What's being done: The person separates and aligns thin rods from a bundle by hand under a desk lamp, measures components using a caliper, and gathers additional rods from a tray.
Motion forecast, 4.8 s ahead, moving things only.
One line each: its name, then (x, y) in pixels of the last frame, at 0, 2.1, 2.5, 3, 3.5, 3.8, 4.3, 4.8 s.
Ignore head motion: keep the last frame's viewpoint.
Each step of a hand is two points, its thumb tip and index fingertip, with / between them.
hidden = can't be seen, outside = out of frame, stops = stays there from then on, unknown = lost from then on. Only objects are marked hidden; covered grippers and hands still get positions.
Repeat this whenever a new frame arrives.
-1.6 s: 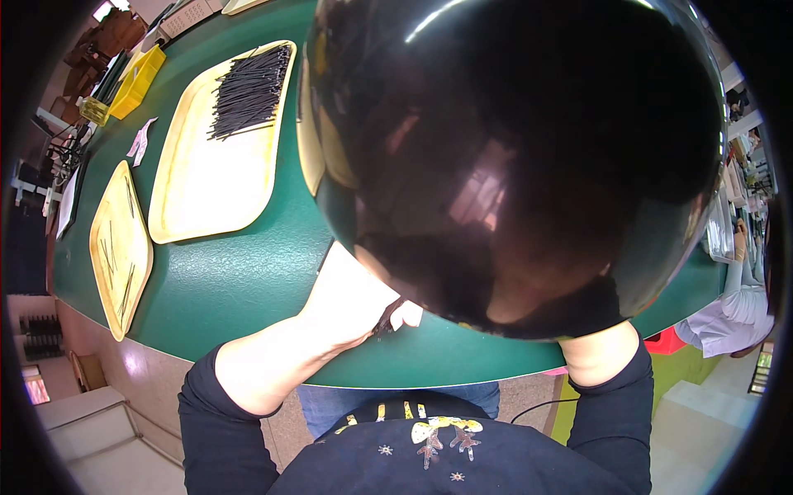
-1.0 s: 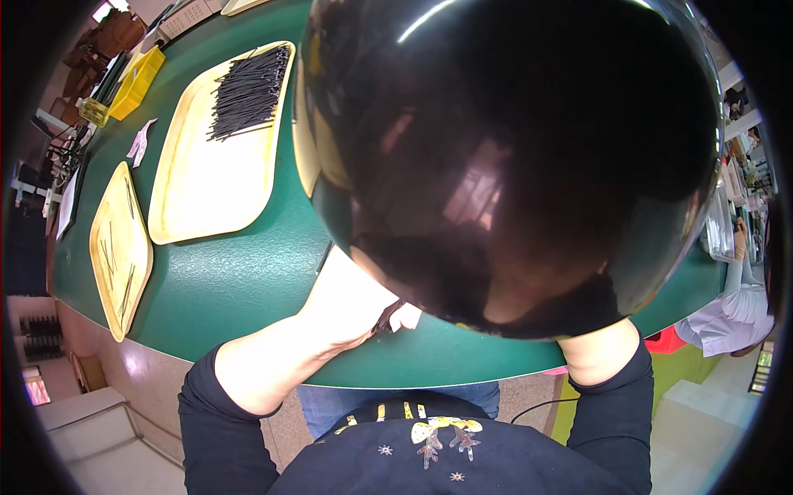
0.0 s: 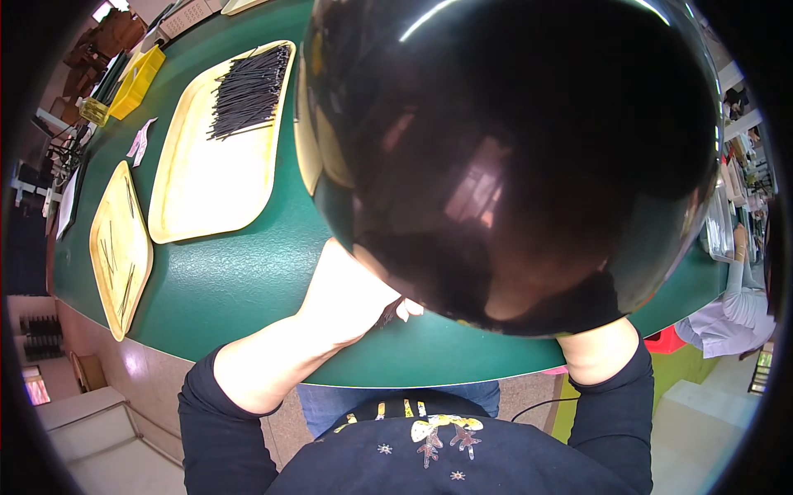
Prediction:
bundle of thin black rods: (389, 312) (391, 324) (398, 318) (398, 317) (391, 280) (385, 278) (373, 274) (378, 276)
left hand: (414, 295)/(399, 296) (423, 310)/(397, 305) (410, 306)/(375, 309) (410, 300)/(372, 303) (407, 287)/(396, 291) (425, 320)/(417, 335) (407, 295)/(402, 312) (413, 297)/(403, 310)

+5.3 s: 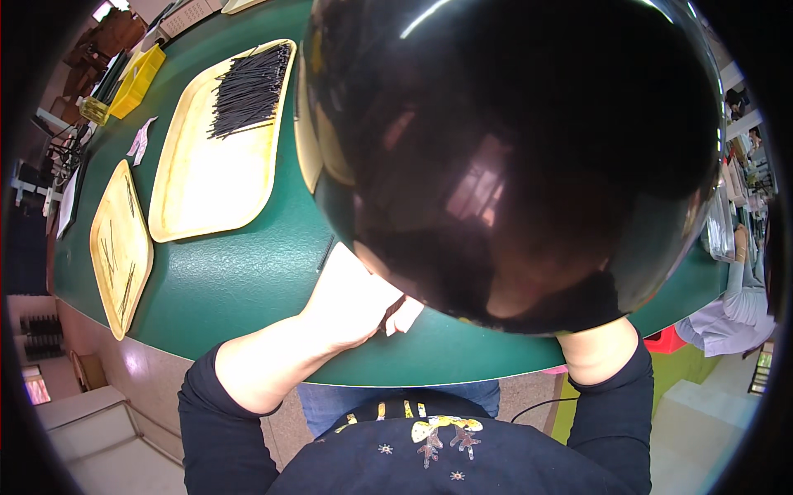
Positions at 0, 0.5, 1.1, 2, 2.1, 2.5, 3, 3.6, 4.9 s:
bundle of thin black rods: (370, 270) (363, 272) (360, 269) (364, 261) (367, 261) (366, 270) (374, 272) (297, 228) (376, 267)
left hand: (404, 282)/(397, 269) (402, 292)/(400, 309) (404, 292)/(399, 310) (406, 271)/(406, 303) (411, 269)/(415, 303) (401, 287)/(414, 308) (413, 282)/(400, 306) (341, 261)/(344, 244) (416, 280)/(403, 311)
right hand: (465, 259)/(508, 152) (465, 256)/(508, 156) (470, 266)/(513, 170) (501, 271)/(479, 210) (490, 282)/(469, 218) (459, 282)/(436, 218) (456, 241)/(446, 194) (552, 135)/(549, 142) (478, 263)/(477, 211)

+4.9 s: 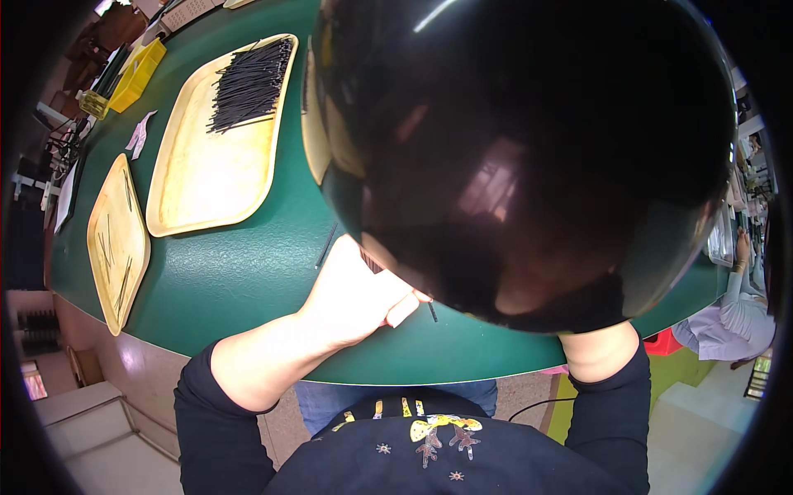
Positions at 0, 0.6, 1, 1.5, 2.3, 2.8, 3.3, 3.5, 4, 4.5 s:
bundle of thin black rods: (372, 262) (372, 264) (372, 265) (373, 266) hidden hidden hidden hidden hidden (393, 270)
left hand: (411, 277)/(397, 307) (424, 297)/(401, 311) (405, 283)/(407, 268) (405, 282)/(408, 304) (419, 301)/(406, 300) (413, 298)/(384, 305) (419, 291)/(392, 313) (420, 283)/(422, 276) (434, 297)/(445, 327) (432, 286)/(418, 306)
right hand: (472, 262)/(472, 211) (472, 272)/(453, 232) (483, 269)/(494, 175) unknown

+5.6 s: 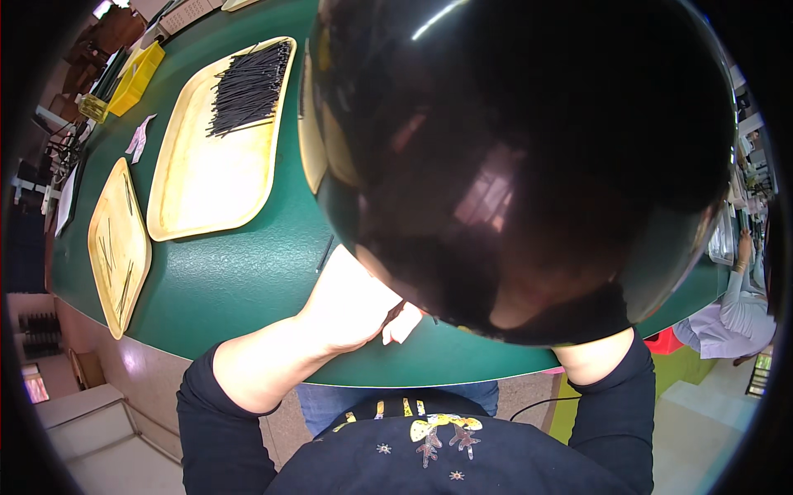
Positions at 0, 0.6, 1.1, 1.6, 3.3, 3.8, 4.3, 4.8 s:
bundle of thin black rods: (394, 311) (365, 305) (339, 299) (351, 304) hidden (325, 253) (319, 247) (319, 258)
left hand: (411, 289)/(405, 287) (414, 323)/(413, 339) (342, 285)/(317, 283) (375, 282)/(339, 298) (357, 308)/(345, 292) (359, 277)/(351, 235) (353, 267)/(339, 256) (357, 272)/(349, 274)

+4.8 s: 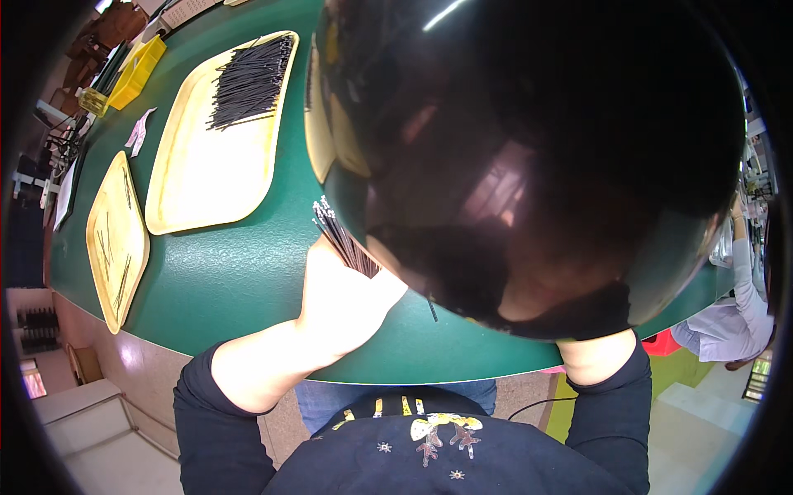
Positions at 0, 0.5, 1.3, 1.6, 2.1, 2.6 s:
bundle of thin black rods: (356, 254) (369, 265) hidden hidden (372, 267) (368, 259)
left hand: (395, 269)/(387, 271) (406, 280)/(394, 310) (415, 286)/(397, 320) (409, 293)/(374, 327) (419, 290)/(380, 316) (406, 268)/(385, 254)
right hand: (543, 155)/(452, 131) (480, 294)/(474, 226) (471, 286)/(459, 224) (468, 284)/(454, 224) (462, 301)/(432, 254) (477, 280)/(458, 231)

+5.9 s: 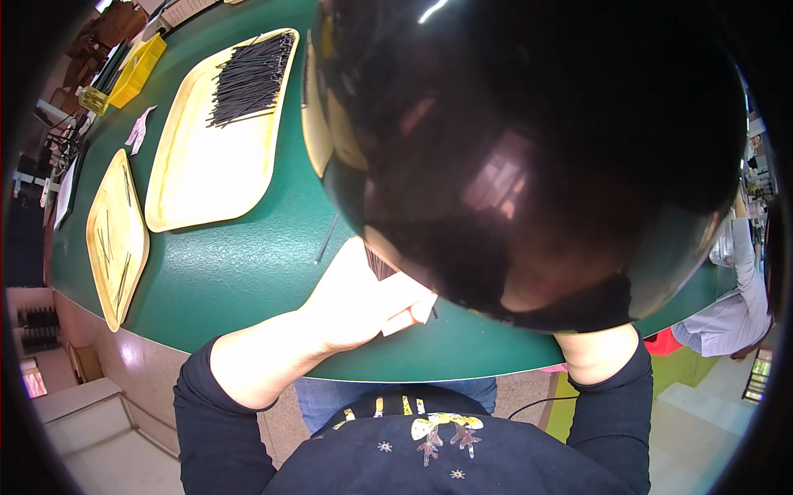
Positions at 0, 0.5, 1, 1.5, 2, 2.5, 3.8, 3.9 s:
bundle of thin black rods: (380, 266) (445, 335) (404, 290) (363, 245) (354, 242) (354, 253) (358, 248) (351, 248)
small clear plastic bag: hidden hidden hidden (484, 136) (475, 145) (413, 237) hidden hidden
left hand: (426, 289)/(417, 314) (468, 366)/(461, 351) (386, 233)/(388, 267) (370, 240)/(375, 246) (367, 237)/(373, 246) (379, 253)/(381, 259) (406, 264)/(393, 296) (407, 268)/(395, 292)

